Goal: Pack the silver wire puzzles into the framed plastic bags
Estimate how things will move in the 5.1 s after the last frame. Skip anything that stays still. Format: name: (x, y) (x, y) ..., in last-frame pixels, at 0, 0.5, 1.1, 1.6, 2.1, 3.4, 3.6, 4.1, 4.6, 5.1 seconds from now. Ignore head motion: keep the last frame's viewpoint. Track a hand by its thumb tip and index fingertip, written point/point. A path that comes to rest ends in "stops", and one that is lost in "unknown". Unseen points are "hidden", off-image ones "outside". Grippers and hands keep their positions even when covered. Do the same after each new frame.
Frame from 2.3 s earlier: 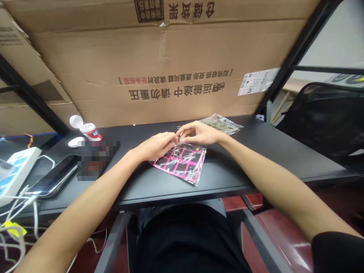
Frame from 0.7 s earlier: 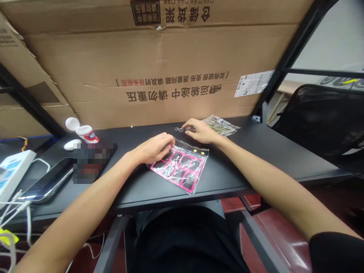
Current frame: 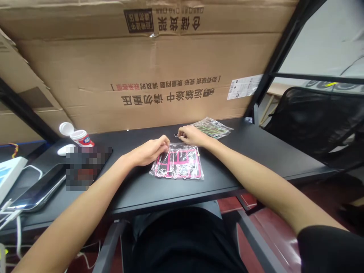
clear plastic bag with pink frame: (178, 162) (178, 162) (177, 164) (177, 165) (175, 165) (174, 166) stops
silver wire puzzle: hidden hidden hidden hidden hidden (184, 130) (184, 130) (184, 136) (185, 144) (185, 141)
right hand: (182, 138)/(180, 138) (185, 134)/(181, 131) (181, 138)/(175, 136) (182, 140)/(183, 142) (184, 139)/(184, 141) (188, 147)/(191, 148) (187, 149)/(192, 148) (185, 140)/(188, 141) (185, 139)/(183, 138) (185, 143)/(186, 143)

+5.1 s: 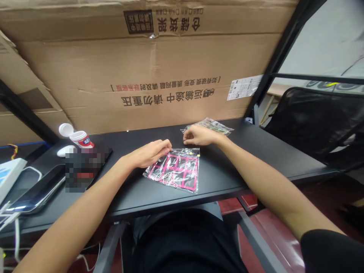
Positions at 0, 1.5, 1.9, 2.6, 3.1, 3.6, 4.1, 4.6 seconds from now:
silver wire puzzle: (185, 142) (174, 147) hidden hidden hidden hidden hidden hidden
silver wire puzzle: (183, 130) (183, 130) (183, 131) (183, 138) (183, 139) (185, 141) (180, 136) hidden
right hand: (185, 144)/(185, 144) (180, 148)/(173, 149) (189, 137)/(182, 138) (183, 137)/(182, 136) (184, 139)/(183, 138) (188, 142)/(188, 143) (183, 137)/(183, 140) (180, 138)/(174, 135)

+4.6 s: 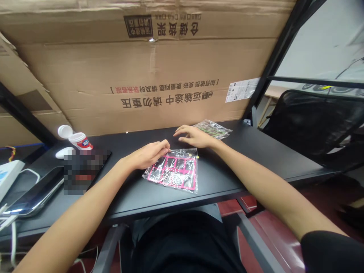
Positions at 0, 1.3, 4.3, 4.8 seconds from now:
clear plastic bag with pink frame: (173, 170) (172, 160) (197, 130) (197, 130)
left hand: (168, 150)/(169, 153) (164, 143)/(164, 146) unknown

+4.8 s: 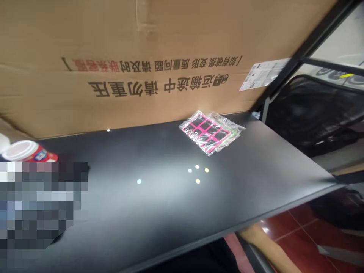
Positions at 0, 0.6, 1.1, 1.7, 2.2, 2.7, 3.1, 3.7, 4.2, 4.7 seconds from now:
clear plastic bag with pink frame: (204, 132) (204, 132) (202, 134) (173, 153) (165, 153) (162, 152) (167, 158) (161, 162) stops

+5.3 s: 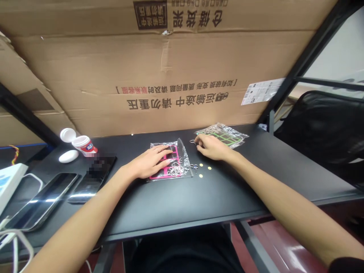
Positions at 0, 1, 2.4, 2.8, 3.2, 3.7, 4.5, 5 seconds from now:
stack of plastic bags with green frames: (223, 136) (233, 136) stops
silver wire puzzle: (193, 142) (184, 137) stops
silver wire puzzle: (194, 166) (194, 166) (194, 166) (193, 165) (194, 165) (193, 159) (191, 136) (191, 136)
left hand: (170, 162)/(174, 153) (170, 163)/(175, 154) (170, 163)/(174, 154) (169, 163)/(173, 153) (170, 163)/(173, 153) (169, 163)/(174, 153) (173, 176)/(171, 148) (172, 180)/(172, 150)
right hand: (199, 147)/(195, 143) (211, 140)/(208, 137) (197, 159)/(191, 159) (197, 165)/(197, 168) (200, 166)/(196, 169) (198, 158)/(191, 159) (191, 163)/(187, 166) (194, 152)/(184, 147)

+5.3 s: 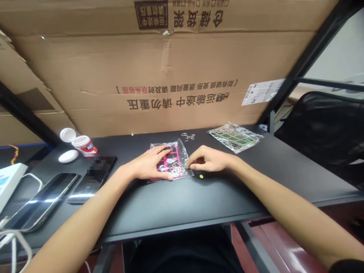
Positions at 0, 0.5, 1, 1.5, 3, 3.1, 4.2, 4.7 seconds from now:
silver wire puzzle: (187, 168) (187, 170) (194, 150) (192, 145) (196, 153) (196, 153) (189, 151) (188, 152)
right hand: (191, 169)/(187, 171) (195, 171)/(188, 173) (200, 152)/(194, 152) (198, 151)/(192, 148) (200, 153)/(202, 153) (200, 152)/(202, 152) (196, 142)/(195, 140) (192, 156)/(186, 155)

